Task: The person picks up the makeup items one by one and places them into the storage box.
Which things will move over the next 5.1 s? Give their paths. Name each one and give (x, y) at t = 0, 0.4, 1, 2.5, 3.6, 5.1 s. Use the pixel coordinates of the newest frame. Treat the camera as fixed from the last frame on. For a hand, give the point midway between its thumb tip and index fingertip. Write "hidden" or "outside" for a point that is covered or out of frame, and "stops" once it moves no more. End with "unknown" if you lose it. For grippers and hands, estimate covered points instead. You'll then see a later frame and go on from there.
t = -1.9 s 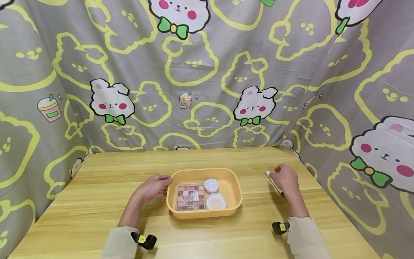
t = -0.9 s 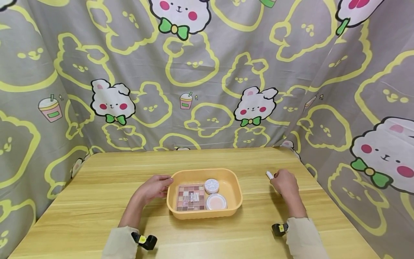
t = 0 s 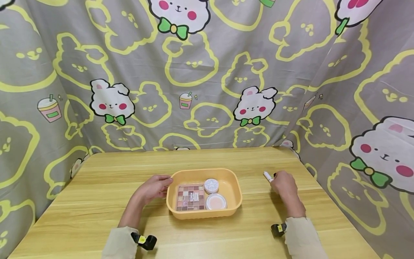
white makeup pen with brown end: (270, 180) (270, 180) (269, 183) (269, 182) (269, 179) (258, 171)
right hand: (277, 184) (276, 186) (276, 187) (274, 188) (272, 184) (259, 174)

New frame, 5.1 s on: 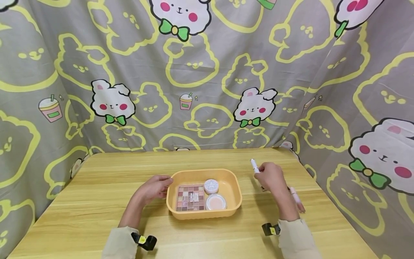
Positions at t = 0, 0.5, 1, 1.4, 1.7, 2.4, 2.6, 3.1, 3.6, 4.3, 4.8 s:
white makeup pen with brown end: (257, 171) (249, 170) (243, 171) (234, 173) (228, 177) (221, 185) (221, 186) stops
right hand: (259, 175) (250, 173) (244, 172) (236, 176) (228, 180) (222, 190) (222, 191) (222, 191) (223, 192) (225, 193) (226, 194)

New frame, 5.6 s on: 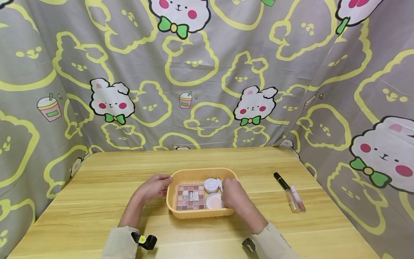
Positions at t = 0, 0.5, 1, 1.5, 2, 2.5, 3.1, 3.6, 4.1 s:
right hand: (226, 196) (222, 192) (223, 183) (230, 175) (241, 169) (253, 164) (266, 163) (274, 166) (279, 170)

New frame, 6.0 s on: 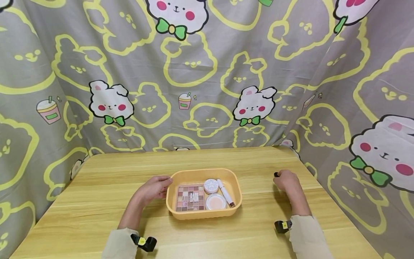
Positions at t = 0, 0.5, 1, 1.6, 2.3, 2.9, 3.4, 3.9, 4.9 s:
black mascara tube with gold band: hidden (277, 175) (275, 178) (272, 183) (271, 184) (269, 184) (269, 183) (269, 180) (265, 175)

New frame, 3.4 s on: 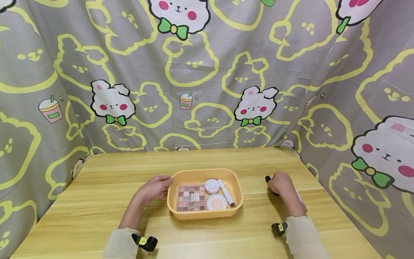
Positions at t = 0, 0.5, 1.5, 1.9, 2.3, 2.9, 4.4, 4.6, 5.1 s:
black mascara tube with gold band: (270, 183) (270, 181) (266, 175) (264, 173) (263, 171) (259, 170) (248, 170) (247, 170) (243, 173)
right hand: (275, 187) (274, 186) (269, 179) (267, 177) (266, 175) (261, 173) (250, 174) (249, 174) (245, 176)

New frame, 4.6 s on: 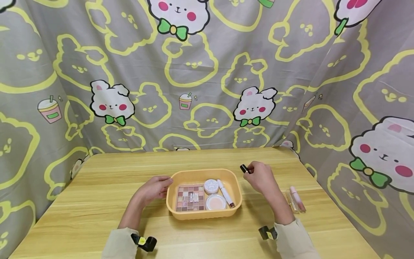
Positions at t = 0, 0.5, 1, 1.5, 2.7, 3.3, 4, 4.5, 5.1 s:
black mascara tube with gold band: (246, 170) (242, 173) (236, 174) (231, 177) (229, 179) (227, 182) (227, 183) (226, 184) hidden
right hand: (248, 174) (244, 176) (238, 177) (233, 180) (231, 182) (229, 185) stops

